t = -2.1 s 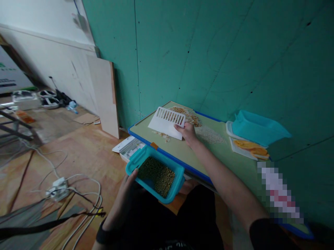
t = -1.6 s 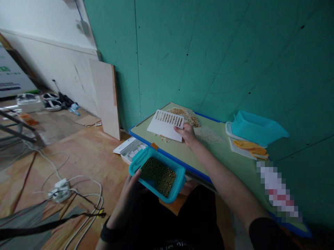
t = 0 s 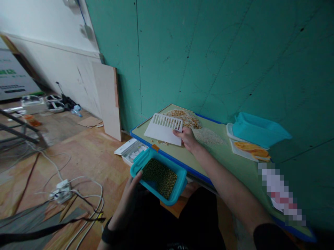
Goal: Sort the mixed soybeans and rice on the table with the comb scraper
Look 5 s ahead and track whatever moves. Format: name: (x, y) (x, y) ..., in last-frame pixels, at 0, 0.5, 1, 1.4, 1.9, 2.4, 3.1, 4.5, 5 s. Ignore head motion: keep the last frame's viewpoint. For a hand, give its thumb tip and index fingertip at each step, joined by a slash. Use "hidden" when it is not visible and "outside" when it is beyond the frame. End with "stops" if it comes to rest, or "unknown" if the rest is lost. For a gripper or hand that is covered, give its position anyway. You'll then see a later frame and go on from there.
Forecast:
white slotted comb scraper: (164, 129) (163, 130) (163, 132) (162, 132) (162, 133) (175, 140) (177, 143) (192, 136) (183, 137)
teal plastic container with soybeans: (159, 177) (158, 177) (158, 176) (153, 173) (152, 172) (153, 172) (151, 173) (154, 175) (158, 178)
left hand: (141, 169)/(144, 166) (141, 170)/(145, 167) (140, 169)/(146, 167) (137, 169)/(140, 164) (134, 167)/(138, 163) (136, 166)/(140, 162) (131, 166)/(136, 164) (135, 168)/(140, 165) unknown
right hand: (171, 132)/(172, 130) (170, 133)/(172, 131) (169, 134)/(170, 133) (169, 135)/(170, 134) (169, 135)/(171, 135) (181, 144)/(183, 145) (183, 148)/(184, 149) (198, 139)/(199, 137) (190, 141)/(191, 140)

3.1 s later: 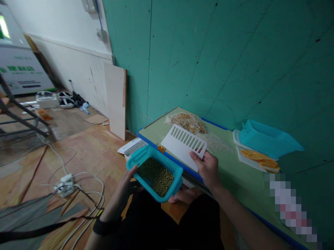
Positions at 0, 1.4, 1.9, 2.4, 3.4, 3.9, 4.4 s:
white slotted comb scraper: (184, 147) (198, 140) (189, 140) (182, 139) (177, 140) (175, 140) (172, 139)
teal plastic container with soybeans: (155, 174) (158, 177) (162, 180) (166, 184) (163, 182) (161, 181) (160, 180)
right hand: (190, 152)/(191, 153) (205, 144)/(205, 142) (197, 145)/(197, 145) (190, 143)/(191, 144) (184, 143)/(185, 143) (182, 142)/(182, 143) (179, 141)/(180, 142)

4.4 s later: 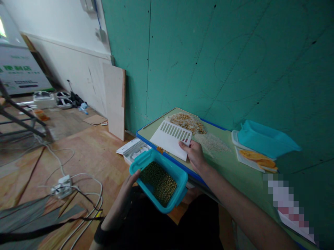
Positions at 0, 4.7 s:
white slotted comb scraper: (171, 140) (217, 141)
right hand: (178, 142)/(179, 143) (224, 147)/(223, 145)

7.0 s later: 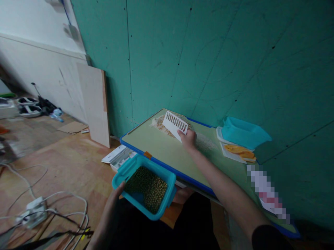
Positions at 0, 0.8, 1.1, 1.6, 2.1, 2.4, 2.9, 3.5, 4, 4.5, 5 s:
white slotted comb scraper: (175, 126) (169, 124) (166, 125) (165, 126) (163, 126) (164, 126) (163, 126) (161, 130) (160, 131) (149, 130) (148, 132)
right hand: (178, 131)/(179, 132) (173, 130)/(175, 131) (172, 129)/(173, 130) (170, 130)/(170, 130) (167, 131)/(168, 130) (168, 130)/(169, 130) (168, 130)/(169, 130) (167, 133)/(167, 134) (167, 134)/(167, 134) (156, 134)/(157, 136) (155, 136)/(156, 137)

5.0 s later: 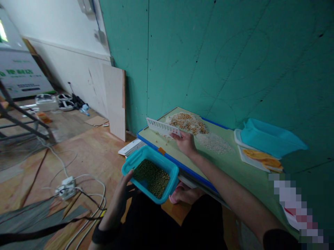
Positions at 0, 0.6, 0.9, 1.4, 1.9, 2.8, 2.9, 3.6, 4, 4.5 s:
white slotted comb scraper: (163, 129) (164, 133) (165, 135) (170, 143) (169, 145) (201, 135) (202, 136) (204, 141) (203, 142) (201, 143)
teal plastic container with soybeans: (150, 175) (149, 174) (143, 168) (149, 172) (152, 172) hidden hidden (170, 184) (171, 184) hidden
left hand: (133, 169)/(135, 168) (131, 168)/(135, 168) (126, 163)/(130, 165) (131, 163)/(136, 167) (132, 167)/(136, 163) unknown
right hand: (170, 133)/(170, 135) (170, 138)/(170, 138) (171, 141)/(171, 141) (177, 150)/(176, 151) (175, 152)/(173, 151) (208, 139)/(208, 139) (209, 140)/(209, 141) (212, 144)/(211, 144) (211, 145)/(211, 146) (210, 146)/(210, 148)

